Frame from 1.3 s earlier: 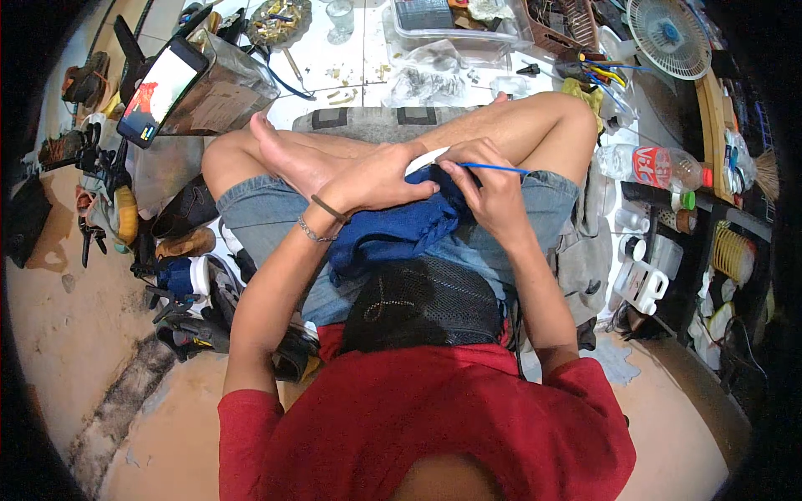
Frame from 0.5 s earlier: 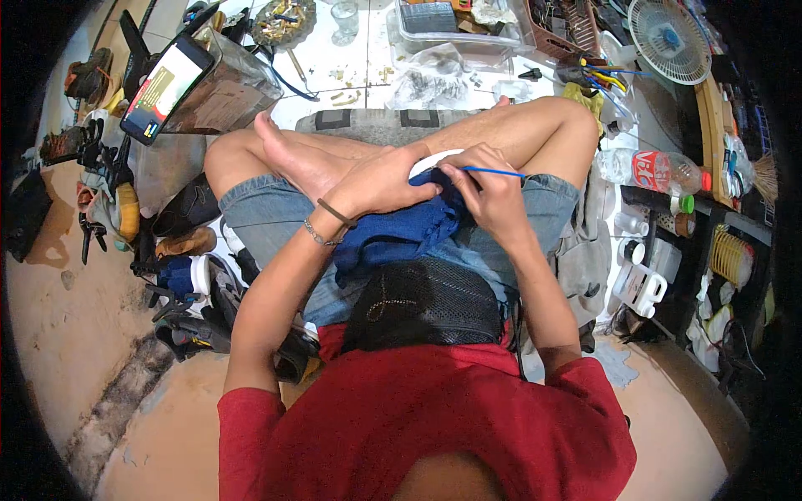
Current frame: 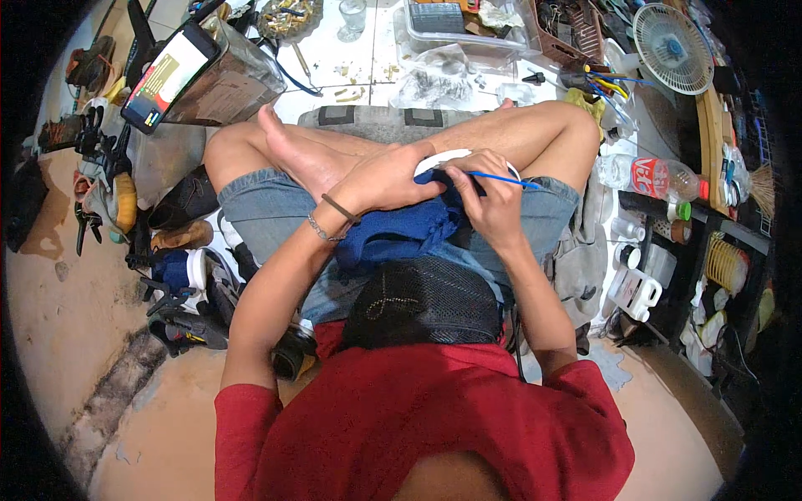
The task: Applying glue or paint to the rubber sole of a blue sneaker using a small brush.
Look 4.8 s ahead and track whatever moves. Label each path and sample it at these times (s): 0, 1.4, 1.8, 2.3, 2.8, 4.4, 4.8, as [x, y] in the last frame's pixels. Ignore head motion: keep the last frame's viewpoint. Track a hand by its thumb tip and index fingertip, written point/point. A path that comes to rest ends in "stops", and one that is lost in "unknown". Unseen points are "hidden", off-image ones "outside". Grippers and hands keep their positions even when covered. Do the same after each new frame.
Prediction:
blue sneaker with white sole: [411, 222] [412, 223] [409, 218] [421, 220] [424, 215] [423, 207] [438, 210]
small blue-handled paintbrush: [495, 177] [500, 169] [493, 161] [505, 163] [506, 160] [568, 116] [527, 111]
left hand: [438, 187]/[435, 159] [443, 189]/[433, 165] [439, 187]/[433, 158] [449, 188]/[437, 164] [452, 188]/[437, 166] [446, 161]/[439, 163] [332, 130]/[342, 144]
right hand: [449, 172]/[451, 166] [464, 166]/[463, 161] [460, 164]/[459, 158] [469, 160]/[465, 159] [474, 157]/[471, 157] [554, 114]/[547, 115] [515, 104]/[506, 103]

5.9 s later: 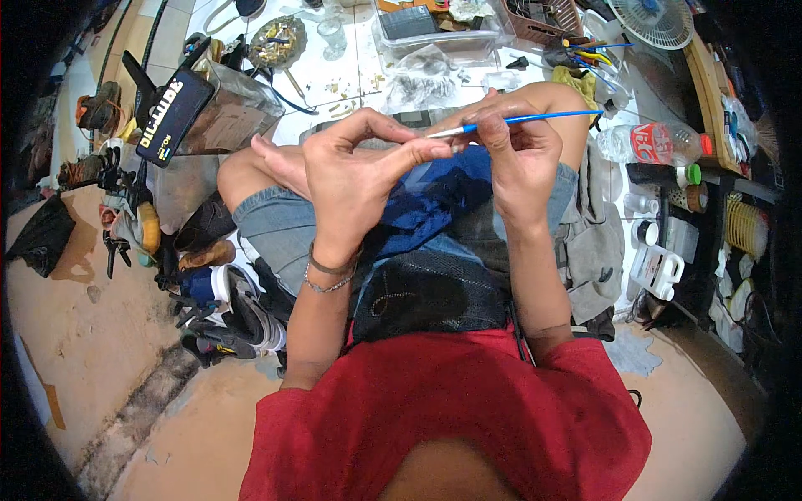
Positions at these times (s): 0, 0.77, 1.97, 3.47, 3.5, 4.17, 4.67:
blue sneaker with white sole: [426, 200] [426, 200] [422, 202] [396, 185] [392, 186] [346, 226] [308, 202]
small blue-handled paintbrush: [511, 120] [545, 95] [531, 87] [516, 114] [512, 113] [454, 124] [531, 83]
left hand: [434, 146]/[410, 138] [382, 122]/[375, 135] [429, 179]/[421, 161] [389, 165]/[387, 152] [386, 166]/[385, 151] [366, 180]/[371, 171] [297, 157]/[314, 140]
right hand: [480, 118]/[471, 117] [540, 89]/[528, 91] [520, 82]/[511, 85] [500, 97]/[468, 97] [495, 95]/[463, 93] [405, 101]/[382, 100] [521, 54]/[502, 54]

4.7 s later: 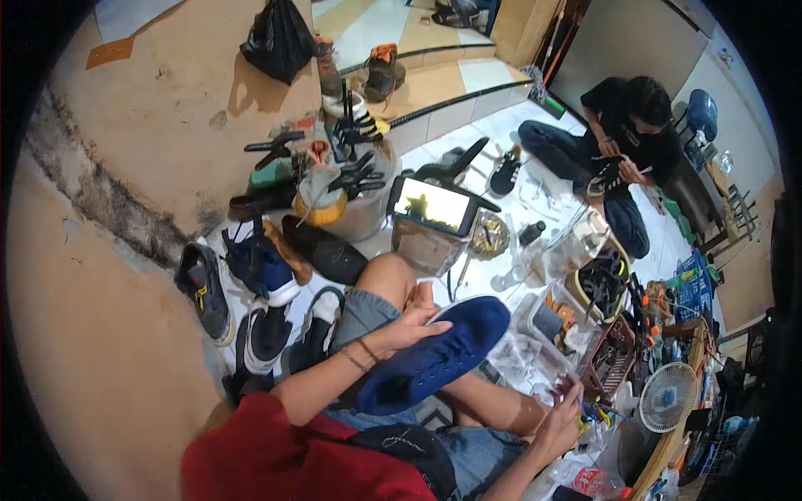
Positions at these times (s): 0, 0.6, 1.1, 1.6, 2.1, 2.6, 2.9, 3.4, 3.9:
blue sneaker with white sole: [434, 357] [411, 332] [401, 352] [391, 340] [395, 344] [392, 347] [403, 346] [425, 347] [410, 349]
small blue-handled paintbrush: [566, 403] [568, 398] [571, 400] [570, 319] [531, 270] [528, 271] [548, 273] [559, 289] [548, 290]
left hand: [449, 325]/[458, 325] [419, 300]/[427, 304] [408, 317]/[413, 323] [398, 306]/[402, 310] [405, 310]/[401, 315] [405, 311]/[399, 318] [415, 310]/[411, 318] [422, 314]/[416, 298] [506, 294]/[503, 297]
right hand: [579, 386]/[569, 377] [564, 382]/[558, 378] [571, 387]/[567, 378] [565, 314]/[563, 315] [523, 269]/[529, 270] [519, 272]/[527, 272] [545, 271]/[543, 270] [566, 282]/[560, 286] [549, 282]/[543, 288]

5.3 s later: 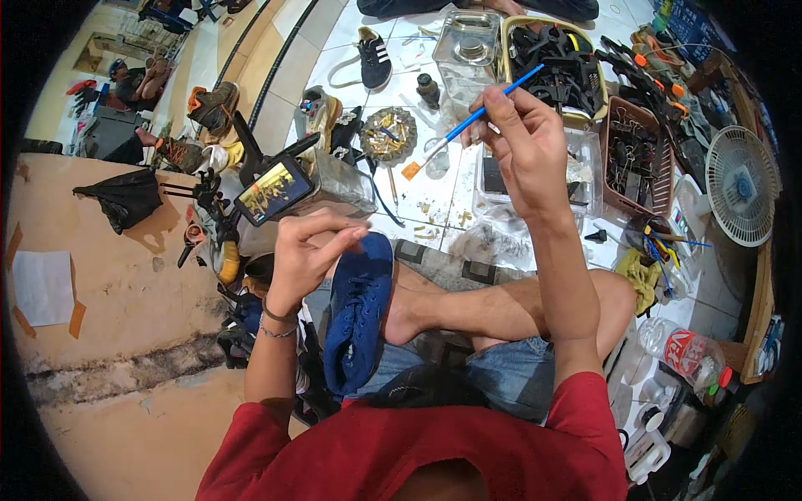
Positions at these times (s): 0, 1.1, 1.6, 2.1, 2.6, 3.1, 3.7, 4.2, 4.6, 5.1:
blue sneaker with white sole: [358, 313] [358, 313] [358, 313] [358, 313] [371, 323] [389, 358] [392, 359] [395, 366] [401, 359] [404, 356]
small blue-handled paintbrush: [472, 119] [453, 142] [452, 143] [463, 126] [491, 126] [448, 246] [464, 258] [455, 267] [464, 270] [465, 269]
left hand: [356, 231]/[362, 232] [302, 275]/[309, 284] [300, 276]/[309, 284] [315, 273]/[318, 281] [362, 286]/[352, 266] [385, 314]/[382, 291] [302, 291]/[290, 278] [408, 325]/[414, 310] [419, 320]/[421, 304] [415, 317]/[422, 301]
right hand: [492, 95]/[468, 105] [444, 152]/[455, 147] [443, 153]/[455, 148] [454, 127]/[462, 130] [495, 115]/[493, 124] [460, 240]/[450, 241] [486, 251]/[470, 250] [463, 264]/[461, 259] [469, 269]/[462, 260] [466, 267]/[452, 254]

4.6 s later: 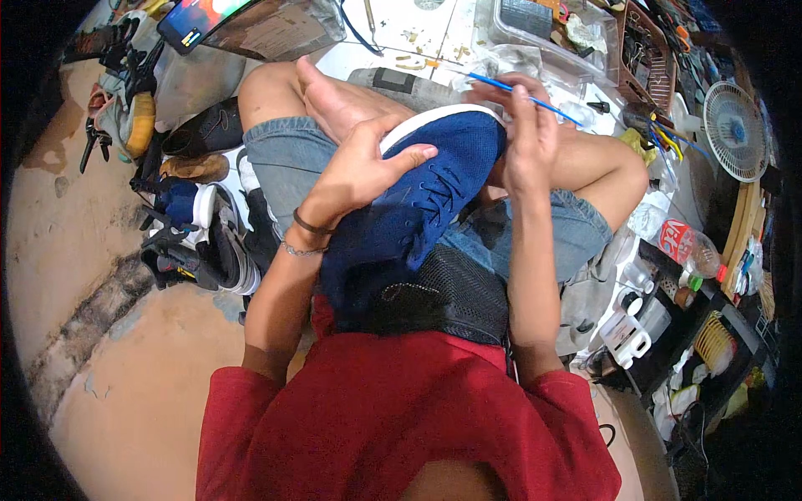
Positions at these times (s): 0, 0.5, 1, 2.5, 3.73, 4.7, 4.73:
small blue-handled paintbrush: [508, 88] [501, 90] [493, 142] [464, 167] [483, 136] [507, 123] [511, 117]
left hand: [434, 152]/[426, 137] [427, 149]/[427, 133] [423, 153]/[421, 141] [418, 150]/[425, 131] [428, 150]/[427, 140] stops
right hand: [518, 86]/[503, 77] [507, 85]/[481, 71] [466, 133]/[471, 125] [422, 157]/[425, 149] [429, 134]/[438, 131] [457, 114]/[465, 115] [463, 107]/[470, 109]

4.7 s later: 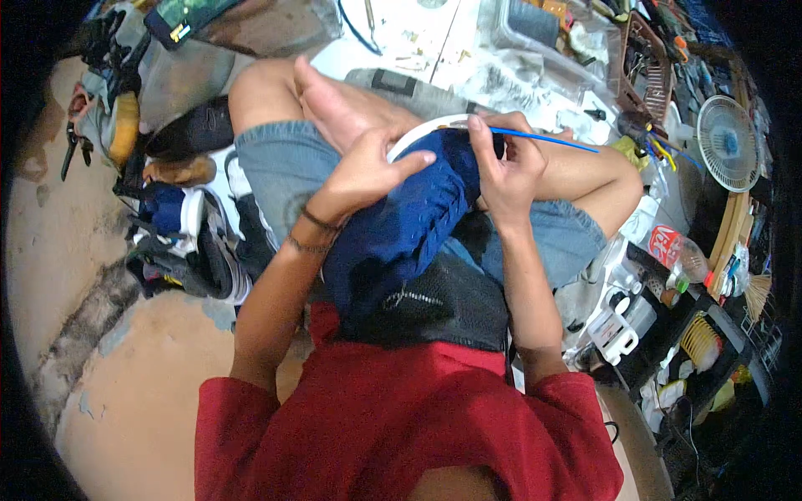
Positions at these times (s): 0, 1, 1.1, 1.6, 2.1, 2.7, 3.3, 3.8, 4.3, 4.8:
blue sneaker with white sole: [405, 217] [377, 182] [378, 180] [376, 185] [375, 187] [376, 187] [372, 180] [380, 203] [402, 220] [395, 222]
small blue-handled paintbrush: [518, 134] outside outside outside outside outside outside [605, 46] [518, 147] [485, 158]
left hand: [433, 161]/[427, 148] [352, 160]/[358, 148] [354, 160]/[360, 148] [354, 165]/[359, 153] [351, 166]/[358, 154] [352, 163]/[358, 151] [364, 141]/[370, 126] [379, 155]/[384, 135] [425, 165]/[423, 152] [420, 166]/[420, 148]
right hand: [470, 122]/[476, 124] outside outside outside outside outside outside [618, 35]/[597, 25] [486, 141]/[484, 135] [447, 160]/[452, 149]

